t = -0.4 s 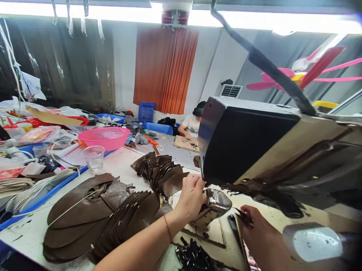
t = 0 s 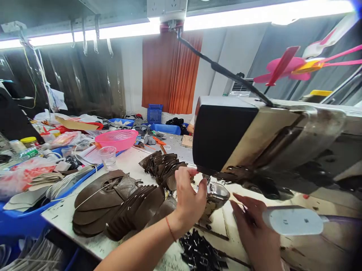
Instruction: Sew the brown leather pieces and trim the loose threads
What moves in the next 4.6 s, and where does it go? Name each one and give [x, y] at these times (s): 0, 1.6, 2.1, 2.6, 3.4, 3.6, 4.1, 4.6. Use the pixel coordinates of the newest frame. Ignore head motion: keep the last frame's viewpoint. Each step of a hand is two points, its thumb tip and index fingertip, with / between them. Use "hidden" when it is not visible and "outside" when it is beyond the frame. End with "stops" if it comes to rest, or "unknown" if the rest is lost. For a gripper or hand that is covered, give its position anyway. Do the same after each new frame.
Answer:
red-handled thread snips: [247, 213] [235, 224] [205, 220] [181, 216] [228, 243] [218, 245] [236, 263] outside
brown leather piece: [163, 209] hidden [170, 217] [166, 234] [187, 265] [188, 264] [195, 269] outside
small black strap with buckle: hidden hidden hidden hidden [203, 238] [205, 237] [210, 246] [209, 255]
left hand: [202, 182]/[203, 178] [193, 196]/[198, 189] [171, 216]/[168, 200] [172, 212]/[172, 205] [208, 239]/[198, 225] [206, 240]/[199, 225] [213, 249]/[206, 234] [213, 251]/[201, 234]
right hand: [232, 204]/[234, 195] [228, 214]/[228, 209] unknown

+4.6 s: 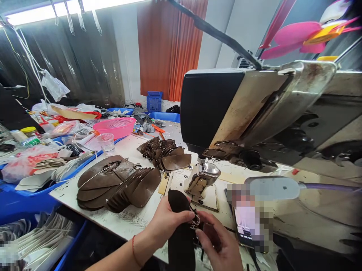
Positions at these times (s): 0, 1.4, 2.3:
red-handled thread snips: [212, 236] [230, 221] [218, 215]
small black strap with buckle: [196, 221] [204, 218] [199, 221]
left hand: [199, 216]/[191, 204] [189, 207]/[190, 207] [194, 224]/[193, 214]
right hand: [199, 226]/[196, 215] [208, 215]/[210, 222] [199, 216]/[203, 224]

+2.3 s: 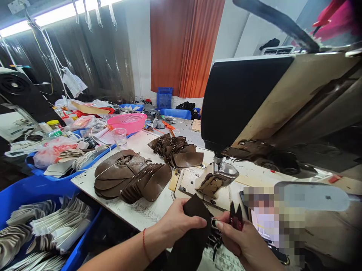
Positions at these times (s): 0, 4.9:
brown leather piece: [189, 237] [208, 246]
small black strap with buckle: [214, 223] [224, 238]
left hand: [209, 225]/[207, 215] [208, 237]/[219, 238]

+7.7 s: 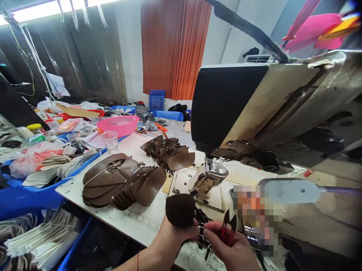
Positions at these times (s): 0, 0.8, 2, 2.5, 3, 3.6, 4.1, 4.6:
red-handled thread snips: [228, 228] [232, 228] [235, 199] [235, 179] [228, 198] [228, 193] [223, 193] [222, 189]
brown leather piece: [180, 213] [179, 208] [186, 182] [191, 165] [193, 164] [196, 164] [195, 162] [196, 158]
small black strap with buckle: [201, 230] [209, 225] [208, 197] [214, 177] [214, 176] [215, 172] [213, 169] [214, 166]
left hand: [202, 232]/[197, 226] [201, 223]/[195, 210] [206, 195]/[200, 181] [207, 177]/[204, 168] [208, 175]/[204, 165] [211, 172]/[208, 164] [209, 170]/[207, 163] [212, 167]/[206, 159]
right hand: [203, 227]/[204, 229] [210, 221]/[211, 225] [209, 197]/[211, 195] [220, 170]/[218, 170] [221, 183]/[222, 174] [219, 177]/[217, 173] [224, 180]/[213, 174] [224, 180]/[214, 173]

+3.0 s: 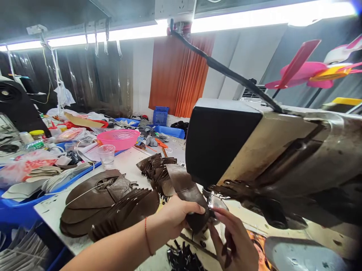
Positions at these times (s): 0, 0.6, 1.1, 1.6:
red-handled thread snips: [228, 248] [227, 240] [222, 239] [220, 233]
brown leather piece: [188, 196] [192, 195] [191, 194] [192, 188]
small black strap with buckle: [212, 215] [212, 209] [210, 204] [212, 201]
left hand: [204, 212]/[200, 198] [207, 210]/[205, 198] [205, 207]/[204, 195] [208, 203]/[203, 190]
right hand: [219, 224]/[220, 213] [218, 216]/[215, 211] [222, 221]/[210, 211] [223, 220]/[212, 210]

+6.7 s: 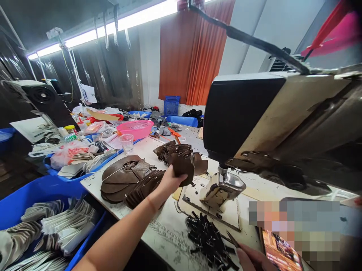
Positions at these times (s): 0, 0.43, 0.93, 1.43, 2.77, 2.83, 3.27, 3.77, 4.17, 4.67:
red-handled thread snips: hidden [248, 254] [238, 260] [244, 270] [244, 263] [244, 262] [248, 259] [251, 256] [248, 249] [244, 243]
brown leather piece: [183, 166] [195, 162] [194, 167] stops
brown leather piece: [153, 185] [153, 185] [153, 185] [153, 185] [153, 185] [153, 185] [164, 183] [171, 222] [186, 266] [198, 268]
small black strap with buckle: hidden hidden [218, 227] [216, 237] [213, 245] [211, 248] [217, 248] [224, 247] [222, 244] [221, 244]
left hand: [188, 176]/[185, 168] [195, 180]/[196, 177] [218, 226]/[217, 220] [224, 240]/[218, 230] [208, 248]/[213, 250] [208, 251]/[214, 253] [166, 190]/[164, 179] [187, 203]/[186, 199] [213, 242]/[209, 237] [216, 246]/[212, 236]

